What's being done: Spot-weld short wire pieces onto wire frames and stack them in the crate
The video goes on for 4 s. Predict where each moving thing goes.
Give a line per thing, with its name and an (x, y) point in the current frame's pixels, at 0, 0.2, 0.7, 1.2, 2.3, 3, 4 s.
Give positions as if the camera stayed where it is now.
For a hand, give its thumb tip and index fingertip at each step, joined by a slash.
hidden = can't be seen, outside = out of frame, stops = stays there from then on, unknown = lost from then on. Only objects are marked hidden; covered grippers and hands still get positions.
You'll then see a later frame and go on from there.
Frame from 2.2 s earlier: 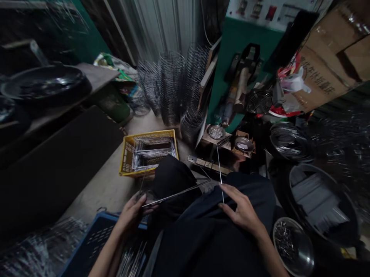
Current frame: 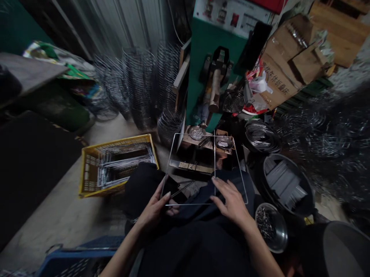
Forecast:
rectangular wire frame: (205, 167) (205, 167) (206, 167) (207, 168) (207, 163) (207, 161) (207, 120)
straight wire crossbar: (214, 165) (222, 169) (215, 166) (200, 168) (208, 164) (208, 162) (207, 120)
left hand: (171, 194)/(164, 180) (172, 193)/(165, 180) (174, 191)/(167, 177) (177, 190)/(169, 177) (174, 194)/(165, 178) (173, 191)/(164, 176) (182, 135)/(174, 126)
right hand: (213, 197)/(211, 180) (220, 197)/(218, 179) (216, 198)/(213, 181) (204, 199)/(200, 182) (210, 205)/(204, 187) (211, 201)/(205, 185) (210, 139)/(211, 130)

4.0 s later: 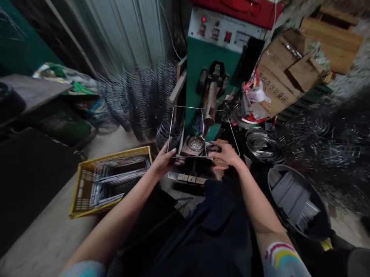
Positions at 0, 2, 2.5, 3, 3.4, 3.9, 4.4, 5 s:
rectangular wire frame: (203, 133) (204, 194) (202, 188) (201, 183) (197, 175) (201, 170) (194, 160) (195, 148)
straight wire crossbar: (204, 133) (207, 196) (208, 186) (209, 177) (203, 173) hidden hidden hidden
short metal wire piece: hidden hidden hidden hidden hidden (217, 169) (200, 158) (200, 150)
left hand: (177, 150)/(170, 140) (149, 150)/(166, 153) unknown
right hand: (208, 153)/(208, 144) (252, 215)/(247, 212) (273, 231)/(275, 233) (272, 240)/(271, 237) (287, 230)/(285, 227) (216, 169)/(217, 174) (200, 158)/(200, 161) (201, 148)/(202, 153)

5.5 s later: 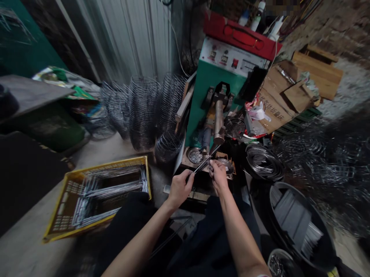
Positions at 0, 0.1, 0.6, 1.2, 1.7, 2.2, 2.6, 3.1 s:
rectangular wire frame: (206, 160) (206, 160) (204, 160) (207, 161) (211, 154) (210, 158) (112, 185) hidden
left hand: (193, 174)/(194, 179) (194, 173)/(194, 178) (193, 172)/(194, 178) (194, 171)/(194, 176) (197, 163)/(196, 169) (195, 167)/(194, 171) (106, 185)/(109, 188) unknown
right hand: (211, 160)/(212, 166) (210, 160)/(212, 166) (210, 159)/(211, 164) (210, 158)/(211, 164) (215, 154)/(214, 160) (207, 187)/(209, 194) (196, 221)/(199, 225) (198, 219)/(200, 223)

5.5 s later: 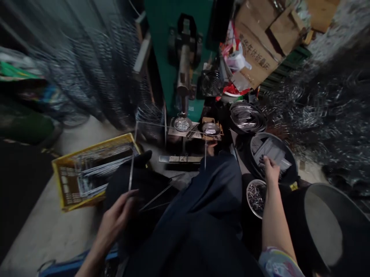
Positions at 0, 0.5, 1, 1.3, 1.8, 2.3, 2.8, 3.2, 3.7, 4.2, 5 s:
rectangular wire frame: (169, 160) (165, 174) (154, 171) (173, 164) (178, 171) (181, 169) (177, 170) (171, 170) (172, 168) (176, 166) (184, 162)
straight wire crossbar: hidden (238, 150) (192, 172) (178, 167) (177, 172) (198, 166) (199, 164) (196, 163) (195, 162) (191, 160) (185, 161)
left hand: (136, 199)/(140, 192) (147, 219)/(146, 209) (126, 214)/(117, 201) (141, 213)/(132, 193) (143, 214)/(141, 195) (146, 214)/(141, 192) (140, 217)/(135, 193) (134, 217)/(129, 194) (139, 211)/(135, 190) (142, 211)/(136, 188) (148, 206)/(141, 183)
right hand: (264, 157)/(262, 157) (232, 169)/(236, 158) (195, 205)/(190, 184) (184, 207)/(176, 188) (180, 213)/(172, 190) (198, 200)/(192, 180) (199, 194)/(195, 176) (198, 194)/(193, 175) (198, 195)/(192, 176) (189, 194)/(184, 177) (191, 203)/(182, 183)

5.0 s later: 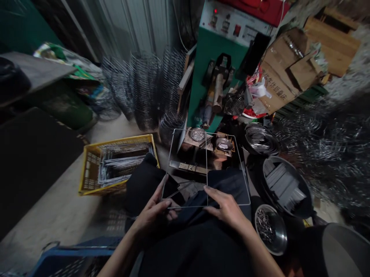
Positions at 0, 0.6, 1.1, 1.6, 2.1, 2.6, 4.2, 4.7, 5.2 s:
rectangular wire frame: (206, 168) (210, 162) (209, 159) (207, 146) (206, 108) (205, 105) hidden (223, 155) (205, 145)
straight wire crossbar: (207, 167) (210, 162) (211, 159) (210, 147) (207, 108) (206, 105) hidden (228, 152) hidden
left hand: (172, 201)/(165, 180) (177, 194)/(168, 174) (177, 191)/(168, 172) (180, 174)/(171, 156) (185, 125)/(178, 114) (183, 122)/(177, 111) unknown
right hand: (207, 209)/(202, 187) (211, 201)/(207, 180) (212, 198)/(208, 178) (209, 178)/(208, 162) (212, 129)/(215, 120) (211, 125)/(212, 117) (264, 213)/(264, 216) (276, 209)/(275, 210) (253, 181)/(252, 185)

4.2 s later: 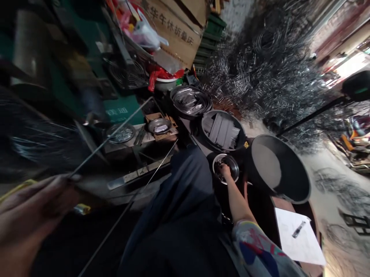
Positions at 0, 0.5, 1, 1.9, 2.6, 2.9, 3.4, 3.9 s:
rectangular wire frame: hidden (131, 153) (108, 151) (70, 153) (66, 140) (64, 136) (64, 136) (73, 121)
short metal wire piece: hidden hidden hidden (87, 150) (85, 137) (82, 132) (79, 130) (85, 121)
right hand: (219, 164)/(220, 165) (223, 157)/(224, 157) (191, 153)/(194, 156) (85, 149)/(97, 152) (82, 137)/(94, 141) (78, 132)/(94, 137) (78, 129)/(87, 133) (82, 119)/(96, 126)

